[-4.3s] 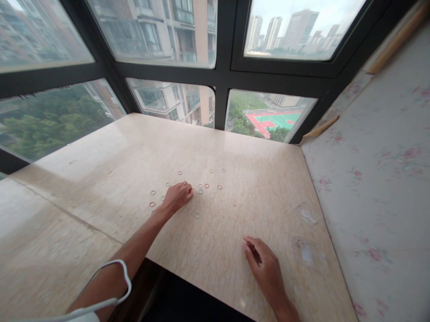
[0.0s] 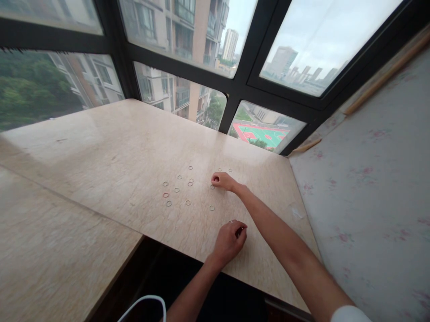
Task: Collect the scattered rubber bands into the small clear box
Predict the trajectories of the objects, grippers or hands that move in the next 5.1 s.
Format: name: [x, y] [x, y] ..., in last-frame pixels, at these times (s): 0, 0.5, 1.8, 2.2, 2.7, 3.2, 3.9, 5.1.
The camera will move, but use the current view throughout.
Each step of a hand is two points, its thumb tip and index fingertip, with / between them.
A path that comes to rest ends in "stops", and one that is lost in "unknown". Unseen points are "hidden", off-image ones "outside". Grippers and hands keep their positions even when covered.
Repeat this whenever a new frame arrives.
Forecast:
yellow rubber band: [213, 182] [241, 194] [314, 237] hidden hidden hidden hidden hidden
yellow rubber band: [188, 203] [188, 203] [188, 203] [188, 203] [188, 203] [188, 203] [193, 205] [305, 231]
left hand: [243, 231]/[248, 229] [244, 229]/[248, 229] [248, 227]/[248, 227] [242, 226]/[244, 226] [184, 200]/[186, 199] [190, 202]/[187, 205] [196, 205]/[194, 207] [305, 231]/[305, 232]
right hand: [214, 183]/[213, 184] [242, 197]/[244, 197] [318, 240]/[314, 238] [283, 250]/[280, 243] [287, 252]/[284, 245] [287, 250]/[284, 244] [287, 250]/[284, 244] [292, 249]/[285, 244]

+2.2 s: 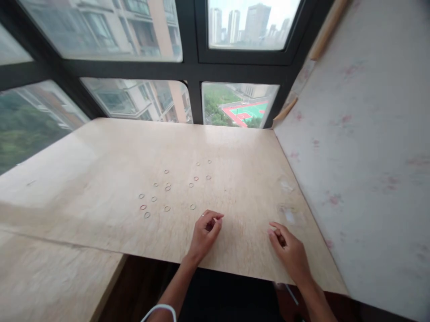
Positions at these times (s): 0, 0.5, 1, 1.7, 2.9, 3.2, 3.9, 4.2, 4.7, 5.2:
yellow rubber band: [167, 208] [167, 208] [167, 210] [171, 211] [291, 205] hidden hidden hidden hidden hidden
left hand: [219, 220]/[223, 218] [157, 210]/[161, 208] [165, 209]/[165, 213] [171, 211]/[170, 214] [290, 205]/[291, 207] [295, 207]/[294, 208] [242, 204]/[241, 211] [214, 214]/[213, 221] [215, 219]/[214, 226] [214, 219]/[214, 227]
right hand: [269, 232]/[268, 224] [273, 232]/[272, 224] [273, 231]/[272, 224] [273, 230]/[272, 224] [277, 229]/[272, 224] [278, 230]/[274, 233] [274, 231]/[269, 227] [264, 225]/[262, 223] [201, 176]/[201, 175] [198, 167]/[201, 169]

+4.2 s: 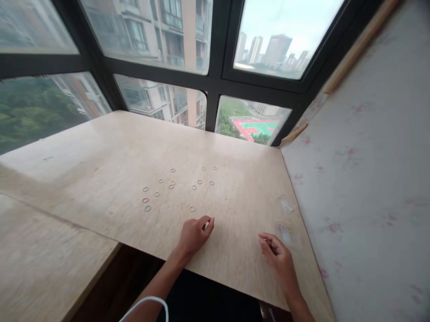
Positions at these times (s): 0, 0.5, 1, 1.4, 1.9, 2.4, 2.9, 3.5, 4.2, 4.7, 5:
yellow rubber band: [204, 168] [204, 168] [204, 170] [206, 172] [231, 175] [277, 211] hidden hidden hidden hidden hidden
left hand: [213, 219]/[211, 226] [213, 224]/[211, 232] [212, 225]/[210, 232] [212, 224]/[210, 231] [211, 220]/[209, 228] [212, 220]/[211, 223] [212, 220]/[210, 222] [213, 219]/[211, 224] [169, 182]/[167, 186] [170, 182]/[170, 183] [171, 182]/[171, 183]
right hand: [261, 240]/[258, 237] [207, 180]/[207, 179] [204, 171]/[206, 174] [206, 174]/[207, 175] [233, 173]/[230, 177] [282, 212]/[275, 212] [309, 231]/[303, 228] [271, 249]/[265, 243] [267, 249]/[263, 244] stops

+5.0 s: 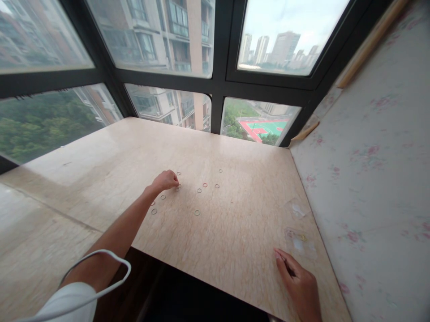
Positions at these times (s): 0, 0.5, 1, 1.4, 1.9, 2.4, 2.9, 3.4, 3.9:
yellow rubber band: [178, 185] [180, 182] [193, 186] [223, 189] [287, 224] [303, 232] hidden hidden hidden
left hand: [177, 185]/[177, 186] [180, 183]/[179, 185] [193, 187]/[189, 187] [224, 195]/[219, 196] [293, 225]/[286, 227] [306, 232]/[304, 234] [271, 222]/[269, 220] [221, 228]/[223, 228] [216, 227]/[219, 230]
right hand: [278, 258]/[274, 252] [279, 258]/[274, 252] [280, 258]/[274, 251] [280, 257]/[274, 249] [285, 254]/[275, 248] [286, 254]/[276, 247] [287, 255]/[277, 248] [276, 254]/[272, 249] [215, 215]/[213, 211]

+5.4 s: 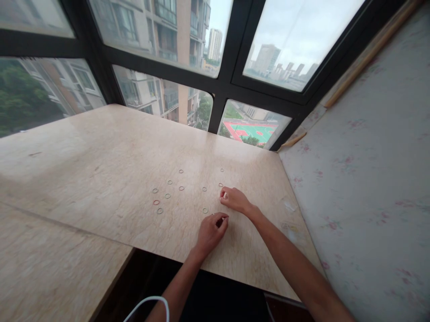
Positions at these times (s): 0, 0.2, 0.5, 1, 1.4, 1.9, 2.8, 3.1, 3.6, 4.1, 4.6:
red rubber band: [222, 194] [226, 198] [238, 200] [268, 224] [283, 233] [302, 235] hidden hidden hidden hidden hidden
dark red rubber band: [181, 188] [181, 188] [181, 188] [181, 188] [181, 188] [181, 188] [181, 188] [181, 188] [181, 188] [190, 187] [228, 195]
left hand: [226, 219]/[229, 220] [226, 219]/[229, 220] [227, 217]/[229, 218] [229, 217]/[228, 217] [230, 216]/[228, 216] [230, 215]/[227, 214] [204, 203]/[203, 204] [178, 187]/[178, 185] [183, 189]/[181, 189] [193, 187]/[190, 189] [236, 190]/[232, 201]
right hand: [223, 199]/[222, 198] [225, 197]/[228, 198] [239, 199]/[239, 204] [271, 224]/[269, 226] [286, 234]/[282, 233] [307, 236]/[302, 234] [282, 247]/[276, 245] stops

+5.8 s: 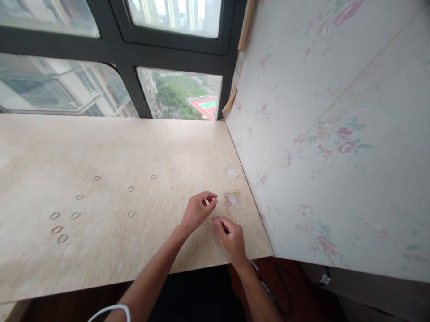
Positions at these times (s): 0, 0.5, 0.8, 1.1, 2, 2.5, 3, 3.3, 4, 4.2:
dark rubber band: [154, 177] [154, 177] [154, 177] [154, 177] [159, 176] [188, 188] [234, 200] hidden hidden hidden
left hand: [216, 201]/[218, 199] [162, 218]/[166, 216] [159, 220]/[164, 218] [153, 216]/[159, 213] [152, 216]/[159, 213] [151, 216]/[157, 214] [154, 217]/[158, 215] [155, 216]/[159, 214] [88, 201]/[94, 199] [72, 191]/[80, 184]
right hand: [217, 221]/[211, 225] [208, 221]/[206, 225] [154, 198]/[156, 191] [151, 187]/[151, 180] [155, 177]/[158, 178] [183, 191]/[187, 190] [233, 204]/[232, 199] [234, 205]/[232, 198] [216, 224]/[215, 217] [215, 224]/[214, 217]

